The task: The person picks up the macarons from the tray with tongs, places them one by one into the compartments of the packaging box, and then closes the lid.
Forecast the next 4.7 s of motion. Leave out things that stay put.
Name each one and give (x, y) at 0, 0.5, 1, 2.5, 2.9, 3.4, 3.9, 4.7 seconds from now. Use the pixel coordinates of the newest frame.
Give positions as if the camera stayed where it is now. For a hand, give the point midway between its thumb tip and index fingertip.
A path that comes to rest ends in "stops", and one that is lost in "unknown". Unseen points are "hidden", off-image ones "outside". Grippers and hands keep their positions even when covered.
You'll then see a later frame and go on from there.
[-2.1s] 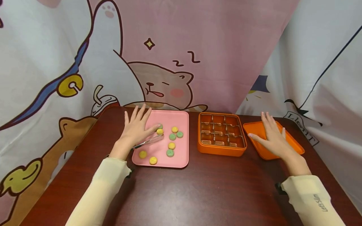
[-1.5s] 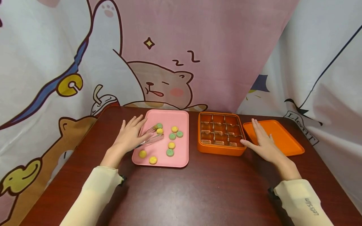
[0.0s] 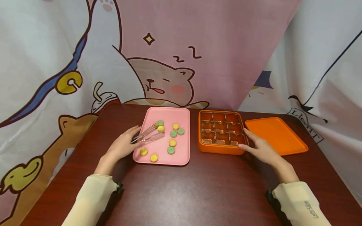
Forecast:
metal tongs: (149, 134) (149, 134) (147, 135) (146, 134) (139, 142) (126, 149) (123, 150) (130, 149)
left hand: (146, 135) (144, 137) (142, 140) (142, 140) (136, 147) (123, 154) (124, 153) (129, 151)

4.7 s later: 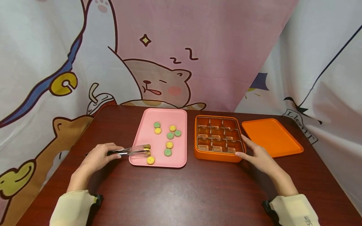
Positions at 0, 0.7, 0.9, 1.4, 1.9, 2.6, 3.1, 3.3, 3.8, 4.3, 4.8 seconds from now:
metal tongs: (126, 151) (134, 141) (138, 138) (147, 133) (157, 130) (176, 129) (195, 134) (201, 136) (209, 139) (214, 140) (216, 141)
yellow macaron: (147, 151) (154, 138) (157, 135) (167, 128) (177, 127) (197, 128) (214, 135) (219, 137) (228, 141) (233, 143) (235, 144)
left hand: (126, 153) (134, 144) (137, 141) (146, 135) (157, 132) (175, 131) (192, 135) (198, 136) (207, 138) (212, 139) (214, 140)

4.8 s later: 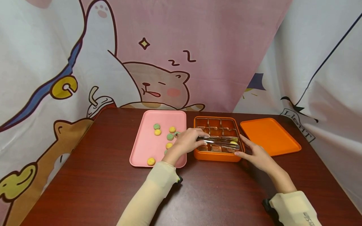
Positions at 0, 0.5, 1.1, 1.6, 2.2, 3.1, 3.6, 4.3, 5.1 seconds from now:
metal tongs: (215, 141) (215, 140) (212, 139) (208, 141) (201, 141) (172, 142) (159, 148) (144, 153) (130, 161)
left hand: (213, 140) (213, 139) (208, 138) (204, 140) (196, 142) (170, 145) (157, 151) (141, 156) (129, 164)

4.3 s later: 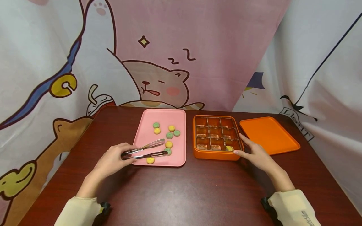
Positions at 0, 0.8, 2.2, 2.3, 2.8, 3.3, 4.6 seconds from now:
metal tongs: (144, 151) (130, 159) (131, 158) (131, 158) (131, 157) (136, 154) (147, 147)
yellow macaron: (150, 160) (150, 160) (150, 153) (151, 152) (151, 150) (154, 148) (167, 141)
left hand: (140, 155) (128, 163) (130, 162) (130, 162) (131, 160) (135, 158) (145, 151)

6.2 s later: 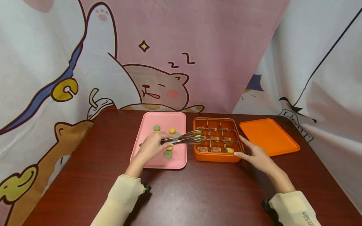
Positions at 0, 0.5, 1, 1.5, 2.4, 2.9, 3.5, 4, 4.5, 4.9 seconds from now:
metal tongs: (181, 139) (190, 139) (197, 141) (201, 142) (194, 141) (186, 141) (174, 143) (163, 144) (158, 148) (155, 151)
yellow macaron: (198, 134) (208, 135) (215, 141) (216, 149) stops
left hand: (178, 142) (188, 142) (195, 143) (199, 143) (190, 144) (183, 144) (171, 146) (162, 148) (156, 150) (153, 154)

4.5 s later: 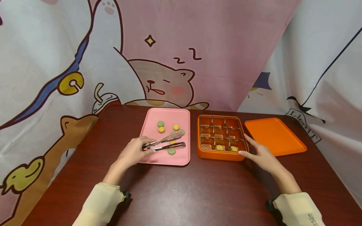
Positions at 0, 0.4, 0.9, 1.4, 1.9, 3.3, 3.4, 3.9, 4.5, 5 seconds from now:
metal tongs: (162, 144) (159, 147) (156, 150) (155, 152) (154, 152) (161, 144) (162, 144) (168, 142) (173, 139) (180, 139)
green macaron: (171, 151) (171, 151) (171, 151) (171, 151) (172, 150) (179, 142) (180, 141) (185, 139) (192, 137) (198, 138)
left hand: (159, 147) (156, 150) (153, 153) (153, 154) (153, 154) (159, 147) (160, 147) (166, 144) (172, 143) (179, 142)

